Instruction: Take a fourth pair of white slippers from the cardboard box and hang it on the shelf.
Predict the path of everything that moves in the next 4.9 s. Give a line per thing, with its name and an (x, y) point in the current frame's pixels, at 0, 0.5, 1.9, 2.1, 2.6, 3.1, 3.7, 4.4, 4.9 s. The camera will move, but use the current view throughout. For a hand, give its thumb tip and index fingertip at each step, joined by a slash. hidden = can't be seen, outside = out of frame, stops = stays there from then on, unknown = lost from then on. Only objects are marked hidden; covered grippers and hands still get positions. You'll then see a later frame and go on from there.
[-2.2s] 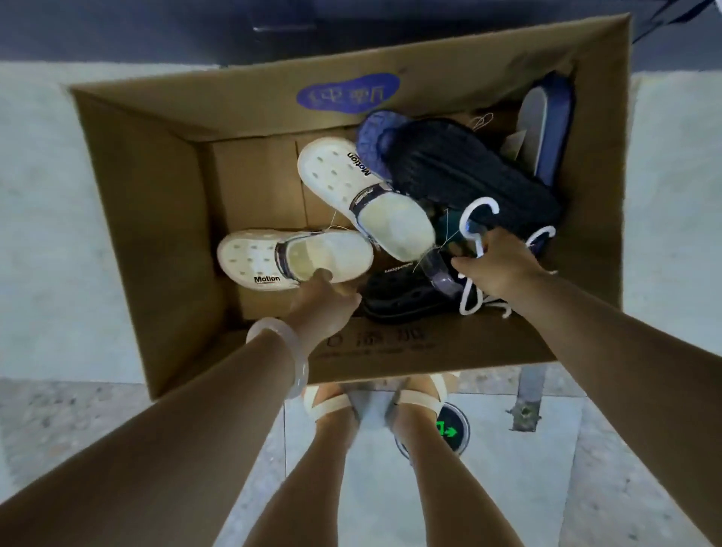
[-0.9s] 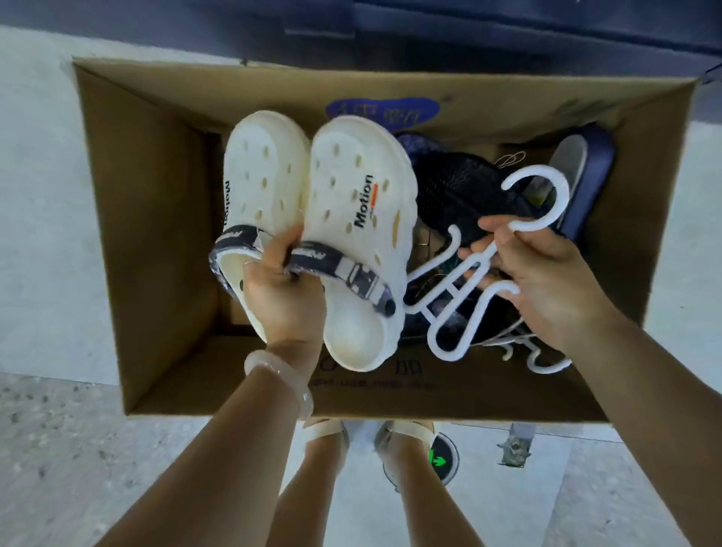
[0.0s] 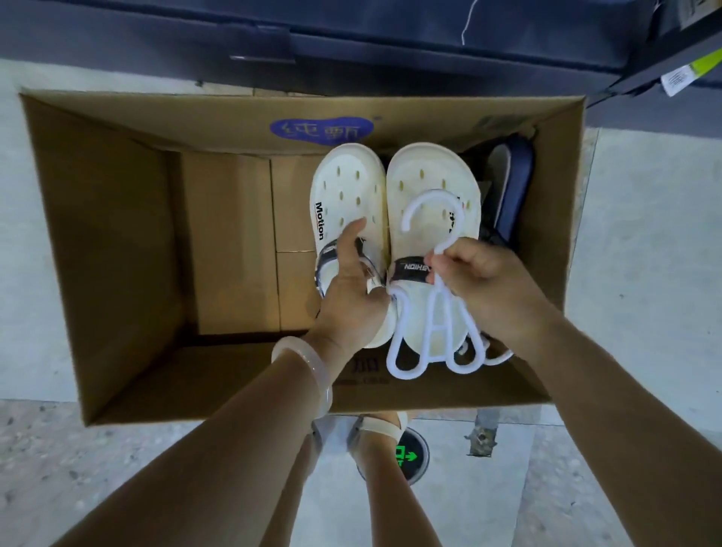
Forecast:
white clog (left foot): (351, 226) (344, 228) (341, 205) (342, 203) (336, 208) (324, 174) (139, 215) hidden hidden
white clog (right foot): (431, 237) (419, 237) (418, 260) (423, 265) (492, 216) (420, 291) hidden hidden hidden
white plastic shoe hanger: (437, 293) (383, 285) (391, 211) (389, 210) (372, 227) (377, 209) hidden hidden hidden
left hand: (379, 292)/(367, 223) (337, 242)/(334, 237) (370, 211)/(295, 226) (350, 211)/(302, 220) (325, 228)/(280, 219) (318, 200)/(260, 200) (26, 366)/outside unknown
right hand: (434, 249)/(425, 269) (379, 242)/(388, 263) (413, 237)/(437, 176) (430, 219)/(451, 186) (570, 169)/(553, 142) (471, 237)/(471, 176) unknown

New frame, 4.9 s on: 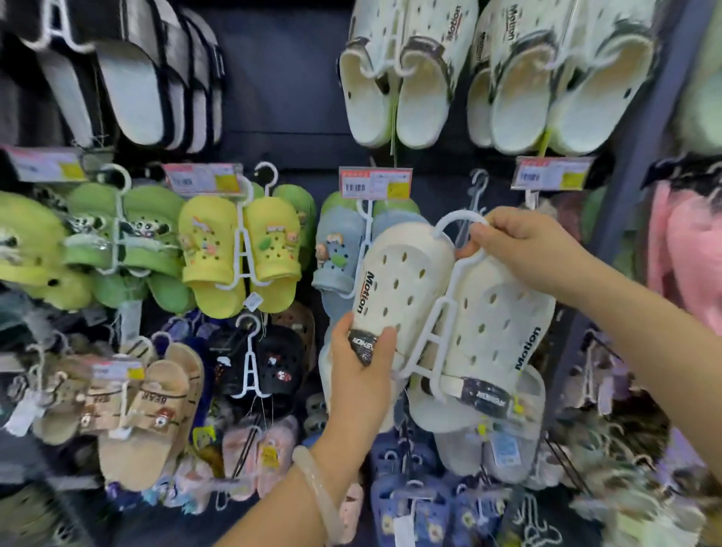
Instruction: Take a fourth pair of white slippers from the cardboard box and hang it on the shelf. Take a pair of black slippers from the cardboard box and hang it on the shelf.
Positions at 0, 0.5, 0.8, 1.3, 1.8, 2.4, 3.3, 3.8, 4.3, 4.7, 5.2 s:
white clog (left foot): (395, 305) (414, 219) (380, 147) outside outside (389, 39) (374, 33) (376, 13) hidden hidden hidden
white clog (right foot): (494, 338) (513, 265) (488, 179) (426, 45) (422, 43) (467, 33) (448, 42) (451, 25) hidden hidden hidden
white plastic shoe hanger: (442, 310) (473, 212) (441, 133) outside outside outside outside outside hidden hidden hidden
left hand: (388, 327)/(358, 305) (421, 251)/(369, 216) (416, 195)/(347, 123) outside (368, 14)/outside (377, 78)/(358, 34) (364, 66)/(394, 30) (411, 114)/(403, 23) (419, 346)/(416, 279) outside/(368, 517) outside
right hand: (468, 221)/(467, 246) (486, 119)/(486, 155) (449, 56)/(459, 84) outside outside outside (468, 49)/(434, 29) (418, 111)/(431, 28) (426, 338)/(430, 277) outside/(437, 510) outside

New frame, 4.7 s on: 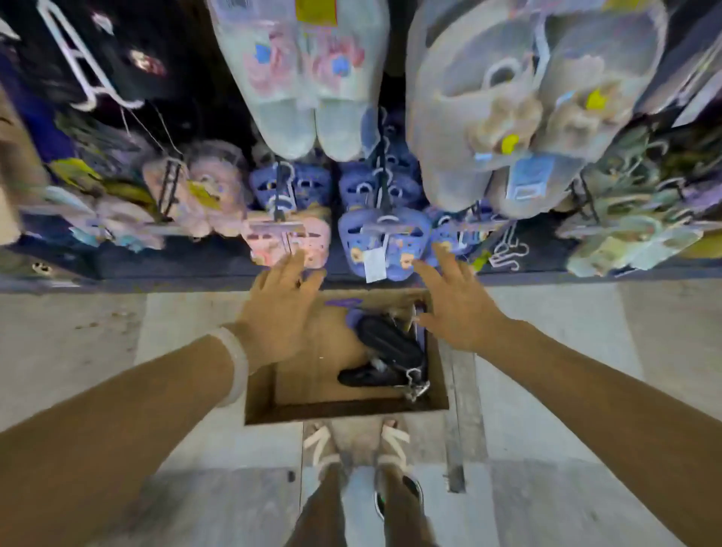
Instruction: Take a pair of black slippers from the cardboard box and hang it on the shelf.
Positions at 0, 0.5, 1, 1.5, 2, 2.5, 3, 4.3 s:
black clog (right foot): (372, 376) (372, 376) (373, 369) (368, 370) (340, 347) (315, 360) (308, 356) (294, 358)
black clog (left foot): (389, 341) (389, 341) (389, 341) (389, 341) (389, 341) (389, 341) (331, 346) (327, 356)
white plastic shoe hanger: (415, 386) (415, 386) (411, 382) (408, 368) (398, 362) (381, 361) (374, 352) (302, 365)
left hand: (309, 327)/(320, 266) (338, 390)/(334, 364) (370, 381)/(369, 364) (367, 377)/(370, 367) (329, 370)/(335, 366) (327, 377)/(320, 368) (345, 350)/(342, 338) (311, 368)/(303, 377)
right hand: (408, 313)/(411, 255) (414, 383)/(423, 377) (417, 382)/(415, 386) (415, 341)/(412, 341) (398, 321)/(398, 330) (394, 329)/(392, 336) (381, 324)/(382, 327) (329, 338)/(333, 344)

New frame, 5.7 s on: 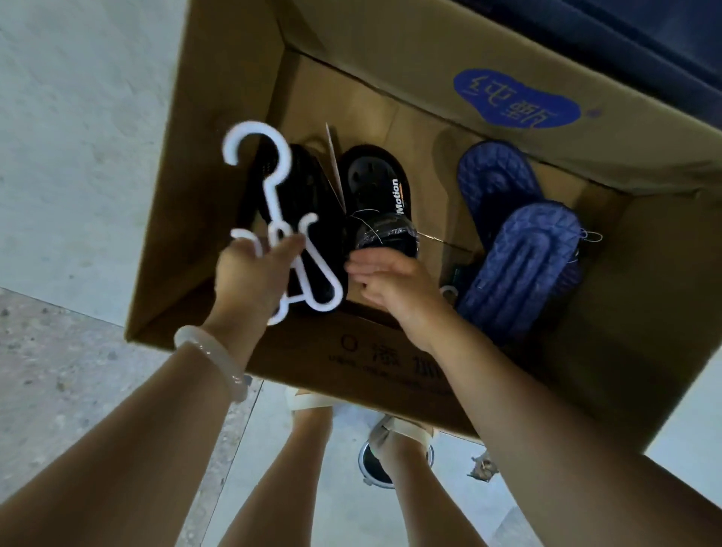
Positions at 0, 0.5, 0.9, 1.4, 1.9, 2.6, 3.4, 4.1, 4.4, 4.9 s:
black clog (right foot): (378, 214) (378, 214) (378, 214) (378, 214) (378, 214) (378, 214) (425, 211) (621, 215) (718, 273) hidden
black clog (left foot): (296, 220) (298, 202) (318, 212) (332, 206) (325, 216) (323, 240) (291, 280) (349, 402) (347, 430) (377, 410)
white plastic shoe hanger: (278, 226) (424, 218) (408, 226) (397, 220) (369, 170) (353, 221) (326, 242) (459, 263) (431, 259) (475, 223)
left hand: (297, 225)/(287, 251) (354, 253)/(270, 220) (326, 242)/(333, 222) (346, 277)/(336, 233) (324, 233)/(339, 234) (334, 132)/(326, 151) (275, 165)/(280, 183) outside/(434, 106) (430, 38)/(378, 151) outside/(444, 53)
right hand: (362, 283)/(343, 257) (417, 252)/(413, 250) (405, 265)/(399, 263) (400, 249)/(395, 248) (379, 193)/(377, 196) (367, 256)/(361, 254) (464, 238)/(459, 165) (628, 203)/(614, 104) (652, 282)/(589, 184) outside/(696, 254)

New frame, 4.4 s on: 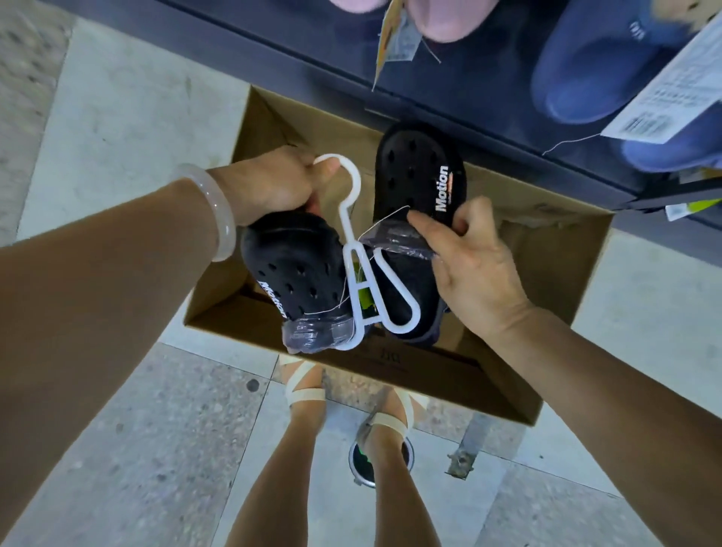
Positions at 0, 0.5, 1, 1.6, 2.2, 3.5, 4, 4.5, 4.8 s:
black clog (right foot): (415, 231) (442, 237) (491, 259) (597, 289) hidden hidden hidden hidden hidden
black clog (left foot): (299, 276) (303, 254) (280, 245) (320, 287) hidden hidden hidden hidden hidden
white plastic shoe hanger: (354, 250) (365, 231) (391, 221) (501, 249) hidden hidden hidden hidden hidden
left hand: (341, 158)/(325, 201) (368, 122)/(345, 164) (423, 15)/(396, 92) outside/(459, 27) unknown
right hand: (435, 248)/(415, 211) (476, 254)/(438, 233) (501, 365)/(537, 174) (597, 331)/outside unknown

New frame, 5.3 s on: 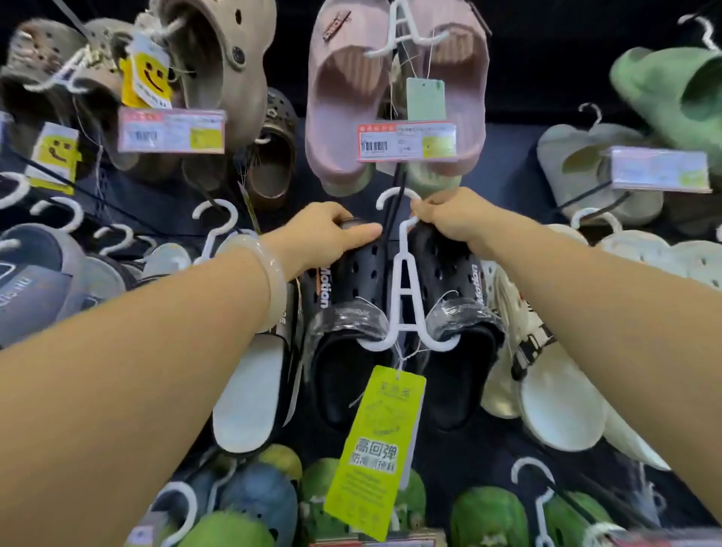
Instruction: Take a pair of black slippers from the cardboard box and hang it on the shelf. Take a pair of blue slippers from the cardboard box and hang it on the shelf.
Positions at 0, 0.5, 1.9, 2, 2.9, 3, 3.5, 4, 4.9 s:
black clog (right foot): (453, 316) (452, 321) (427, 323) (433, 325) (577, 388) (577, 388) hidden hidden hidden
black clog (left foot): (347, 316) (366, 323) (355, 319) (358, 322) (507, 403) (507, 403) hidden hidden hidden
white plastic shoe hanger: (404, 268) (406, 279) (398, 295) (401, 295) (542, 371) hidden hidden hidden hidden
left hand: (383, 223)/(362, 227) (365, 237)/(361, 253) (396, 361)/(392, 293) (411, 370)/(407, 304) outside outside unknown
right hand: (406, 202)/(408, 221) (414, 264)/(428, 232) (456, 355)/(444, 310) (456, 374)/(445, 323) outside outside unknown

